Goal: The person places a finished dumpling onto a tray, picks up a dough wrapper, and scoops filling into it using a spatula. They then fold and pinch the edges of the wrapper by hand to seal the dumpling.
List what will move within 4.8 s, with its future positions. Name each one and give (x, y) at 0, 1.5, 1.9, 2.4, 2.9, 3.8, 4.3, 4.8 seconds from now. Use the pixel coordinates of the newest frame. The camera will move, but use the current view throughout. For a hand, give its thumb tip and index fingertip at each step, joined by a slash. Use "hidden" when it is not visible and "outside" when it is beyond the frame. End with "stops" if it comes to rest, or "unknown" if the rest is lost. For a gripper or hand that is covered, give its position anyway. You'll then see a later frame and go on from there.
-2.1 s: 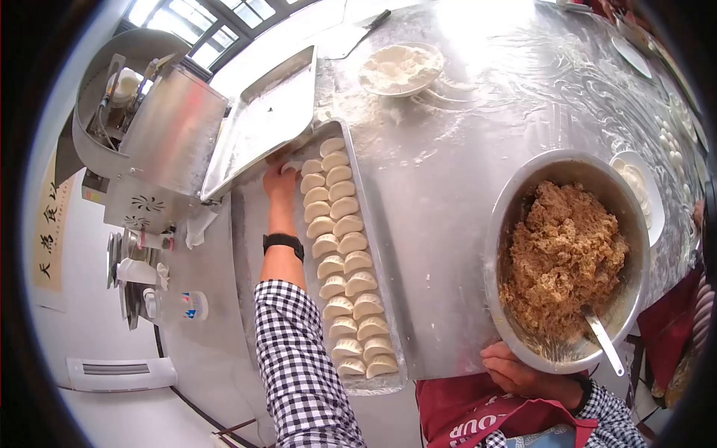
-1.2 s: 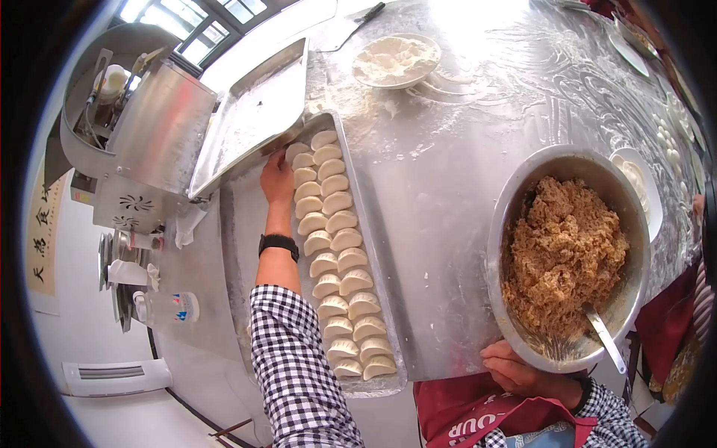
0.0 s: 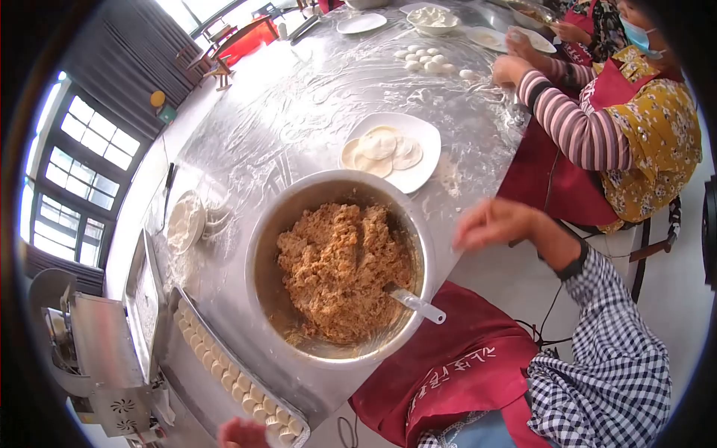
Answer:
round dough wrapper: (379, 143) (377, 142) (378, 143) (377, 143) (377, 144) (371, 144) (332, 146) (344, 406)
left hand: (231, 445)/(229, 422) (358, 392)/(361, 380) stops
right hand: (466, 245)/(460, 247) (382, 123)/(381, 124) (388, 127)/(390, 124) (390, 127)/(386, 128) (389, 131)/(386, 128) (368, 133)/(364, 125) (324, 133)/(319, 126) (361, 385)/(326, 386)

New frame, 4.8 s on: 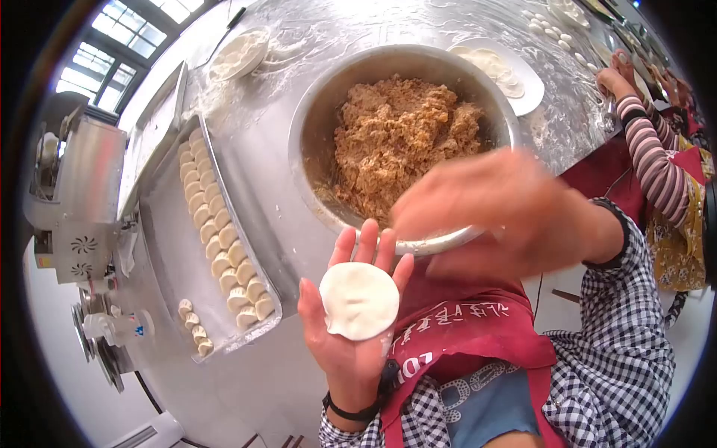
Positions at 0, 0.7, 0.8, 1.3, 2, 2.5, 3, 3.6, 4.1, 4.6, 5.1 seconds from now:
round dough wrapper: (358, 300) (383, 327) (380, 325) (373, 311) (375, 307) (379, 308) (382, 306) (386, 304) (401, 278) (390, 273) (371, 271)
flat metal spatula: (483, 208) (480, 194) (475, 191) (391, 197) (463, 191) (436, 216) (498, 186) (482, 190) (471, 226) (425, 270) (436, 291)
dollop of meat filling: hidden hidden hidden hidden (427, 220) (414, 226) (445, 218) (426, 231) (398, 272) (386, 264) (372, 268)
left hand: (286, 284)/(347, 230) (374, 323)/(370, 277) (369, 318)/(368, 286) (358, 305)/(361, 284) (363, 303)/(361, 284) (368, 304)/(370, 283) unknown
right hand: (442, 263)/(411, 239) (490, 200)/(491, 193) (478, 197)/(480, 189) (405, 204)/(399, 202) (478, 192)/(473, 187) (457, 222)/(449, 219) (512, 185)/(506, 179) (510, 163)/(498, 165) (527, 190)/(508, 187) (489, 312)/(482, 300) (507, 318)/(503, 309)

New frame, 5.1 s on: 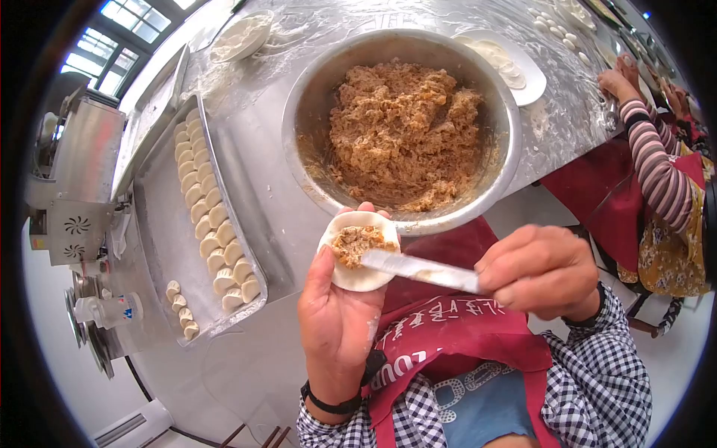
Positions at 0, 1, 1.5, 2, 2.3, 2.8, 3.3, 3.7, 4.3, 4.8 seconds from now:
round dough wrapper: (358, 251) (364, 254) (387, 266) (400, 286) (406, 290) (392, 290) (381, 294) stops
flat metal spatula: (426, 271) (453, 185) (479, 204) stops
dollop of meat filling: (358, 244) (361, 252) (386, 263) (401, 282) (405, 289) (391, 290) (381, 294) stops
left hand: (323, 247)/(349, 211) (322, 250)/(348, 212) (354, 256)/(381, 218) (381, 285)/(402, 239) (440, 325)/(406, 243) (402, 305)/(399, 257) (398, 302)/(382, 262) (409, 294)/(388, 257) (409, 289)/(386, 246) (402, 290)/(388, 249)
right hand: (502, 305)/(498, 294) (521, 227)/(522, 216) (481, 284)/(489, 249) (434, 291)/(445, 280) (426, 290)/(435, 278) (425, 274)/(435, 253) (406, 297)/(411, 275) (406, 295)/(416, 280) (398, 292)/(409, 271) (401, 288)/(410, 272)

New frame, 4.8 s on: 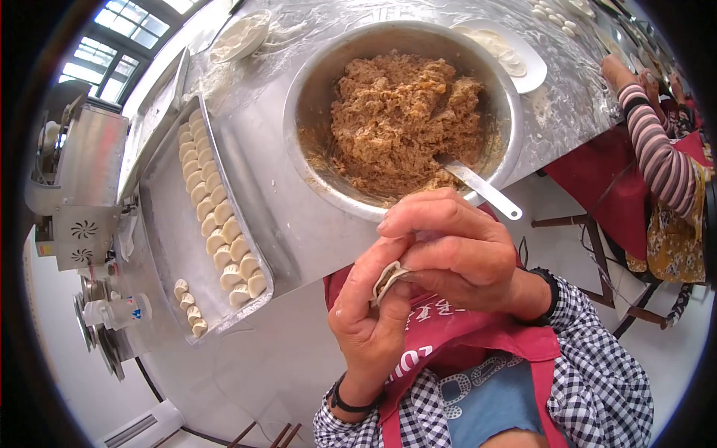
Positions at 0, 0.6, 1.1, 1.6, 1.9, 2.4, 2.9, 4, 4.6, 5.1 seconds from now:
round dough wrapper: (389, 280) (387, 270) (390, 274) (389, 269) (391, 274) (387, 265) (389, 271) (387, 267) (392, 267) (389, 259)
left hand: (406, 278)/(391, 236) (402, 277)/(384, 232) (402, 280)/(384, 234) (396, 274)/(384, 234) (405, 275)/(385, 234) (400, 271)/(385, 229) (405, 274)/(388, 230) (404, 268)/(380, 228) stops

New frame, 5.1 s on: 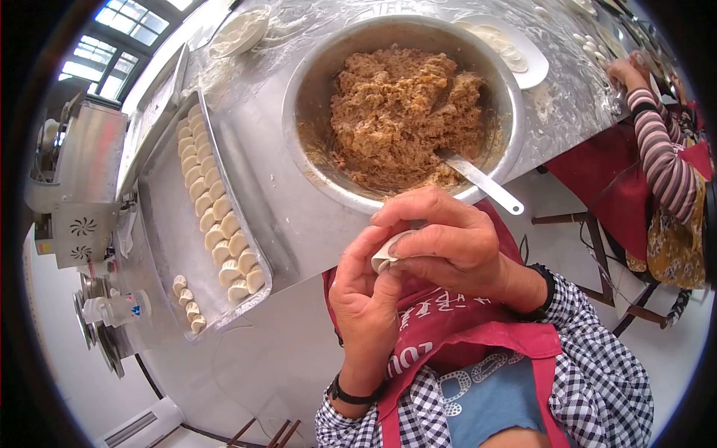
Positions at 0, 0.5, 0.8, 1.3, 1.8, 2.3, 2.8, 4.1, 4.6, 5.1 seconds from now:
round dough wrapper: (389, 254) (386, 253) (392, 260) (392, 261) (390, 255) (396, 260) (398, 254) (399, 253) (404, 251) (405, 256)
left hand: (399, 261)/(377, 222) (393, 260)/(375, 219) (405, 263)/(380, 223) (410, 261)/(372, 217) (394, 263)/(379, 223) (398, 264)/(379, 224) (402, 262)/(367, 219) (398, 265)/(378, 221) (393, 262)/(394, 222) (378, 258)/(396, 226)

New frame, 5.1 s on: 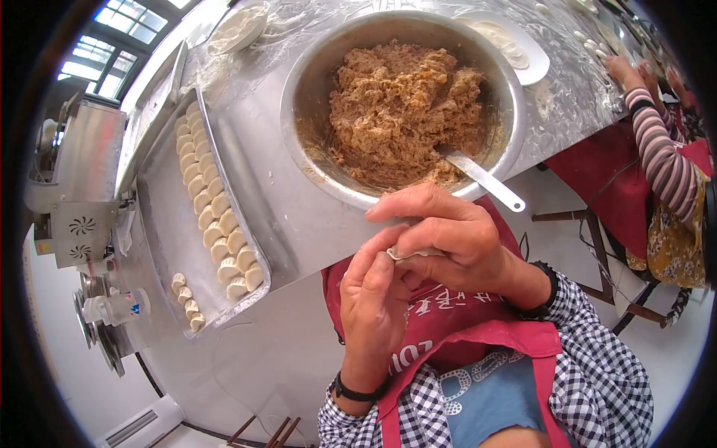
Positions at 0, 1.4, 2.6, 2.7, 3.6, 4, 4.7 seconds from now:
left hand: (377, 256)/(396, 223) (371, 256)/(397, 221) (377, 256)/(394, 226) (378, 257)/(393, 225) (381, 257)/(395, 222) (376, 254)/(399, 225) (363, 260)/(399, 229)
right hand: (402, 252)/(408, 248) (402, 256)/(404, 249) (402, 259)/(399, 246) (402, 261)/(397, 251) (401, 258)/(411, 253) (401, 264)/(407, 253) (406, 267)/(406, 264)

